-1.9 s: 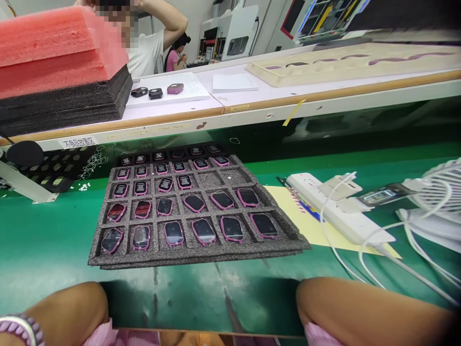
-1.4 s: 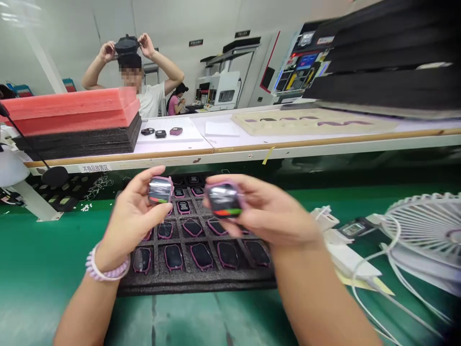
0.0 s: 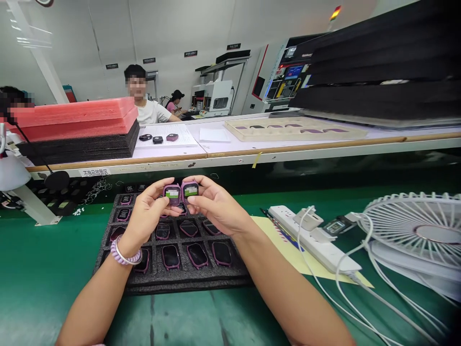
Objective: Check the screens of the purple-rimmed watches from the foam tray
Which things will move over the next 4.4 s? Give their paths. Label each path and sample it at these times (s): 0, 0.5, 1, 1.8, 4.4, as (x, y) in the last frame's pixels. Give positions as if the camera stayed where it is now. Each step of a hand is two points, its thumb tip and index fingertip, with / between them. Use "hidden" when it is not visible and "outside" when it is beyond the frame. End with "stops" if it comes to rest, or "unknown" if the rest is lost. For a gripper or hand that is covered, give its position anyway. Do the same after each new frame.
purple-rimmed watch: (172, 195) (159, 173) (149, 125) (150, 119) (142, 162)
purple-rimmed watch: (190, 192) (184, 169) (182, 128) (184, 124) (262, 167)
left hand: (171, 198)/(173, 179) (163, 180)/(164, 155) (166, 143)/(155, 102) (177, 133)/(156, 100) (151, 164)/(147, 147)
right hand: (186, 200)/(184, 183) (191, 157)/(179, 158) (183, 140)/(177, 110) (184, 140)/(177, 108) (248, 179)/(239, 168)

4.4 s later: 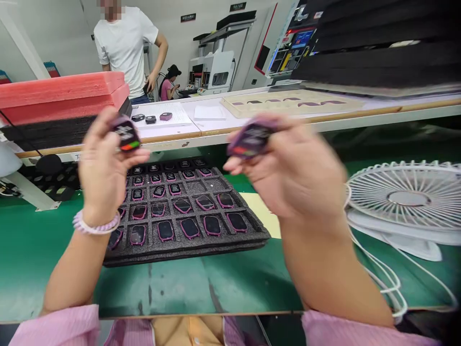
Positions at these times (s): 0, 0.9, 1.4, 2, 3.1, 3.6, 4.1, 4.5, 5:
purple-rimmed watch: (125, 135) (198, 183) (192, 185) (182, 189) hidden hidden hidden hidden hidden
purple-rimmed watch: (251, 139) (217, 178) (212, 180) (199, 187) hidden hidden hidden hidden hidden
purple-rimmed watch: (120, 214) (120, 214) (118, 213) (114, 199) (156, 182) (153, 181) (149, 181) stops
purple-rimmed watch: (140, 211) (140, 211) (140, 211) (145, 197) (175, 181) (174, 179) (174, 180) stops
left hand: (139, 141)/(135, 123) (202, 191)/(199, 176) (123, 207)/(115, 207) (121, 207)/(117, 199) (165, 186)/(161, 174) (161, 186)/(158, 170) (158, 183)/(155, 169) stops
right hand: (234, 149)/(228, 140) (215, 186)/(210, 174) (179, 198)/(173, 193) (138, 206)/(144, 198) (176, 183)/(171, 170) (179, 179)/(171, 167) (179, 180)/(172, 168) (180, 180)/(172, 167) (181, 182)/(172, 171)

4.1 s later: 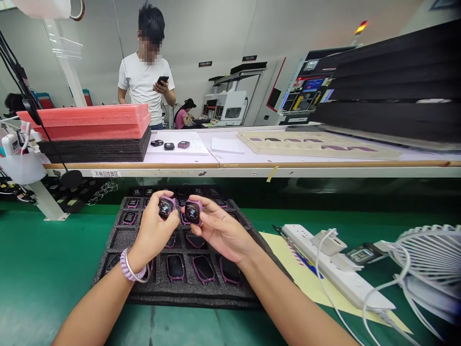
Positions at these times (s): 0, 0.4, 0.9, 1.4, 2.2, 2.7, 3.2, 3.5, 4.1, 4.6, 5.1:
purple-rimmed watch: (166, 208) (166, 208) (166, 208) (165, 208) (166, 207) (173, 203) (178, 205) (179, 207) (180, 209) (179, 209) (169, 206)
left hand: (175, 212)/(172, 196) (175, 211)/(172, 195) (175, 211)/(173, 196) (176, 210)/(173, 195) (178, 211)/(173, 195) (181, 206)/(171, 191) (182, 207)/(176, 189) (183, 210)/(179, 192) stops

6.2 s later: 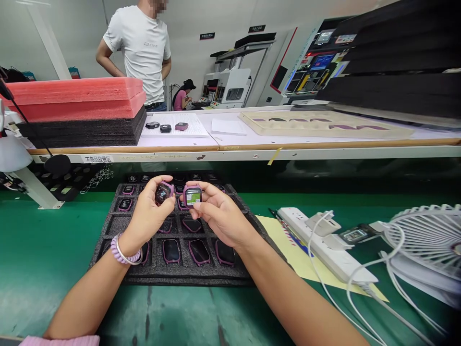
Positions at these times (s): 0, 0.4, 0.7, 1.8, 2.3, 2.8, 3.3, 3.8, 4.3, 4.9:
purple-rimmed watch: (164, 192) (164, 194) (164, 193) (163, 191) (171, 190) (174, 195) stops
right hand: (192, 205)/(186, 186) (191, 205)/(186, 186) (192, 206)/(186, 186) (191, 205)/(186, 185) (195, 199)/(191, 183) (195, 200)/(189, 184) (194, 202)/(189, 184) (197, 189)/(190, 187) (191, 197)/(190, 188) (193, 198)/(189, 187)

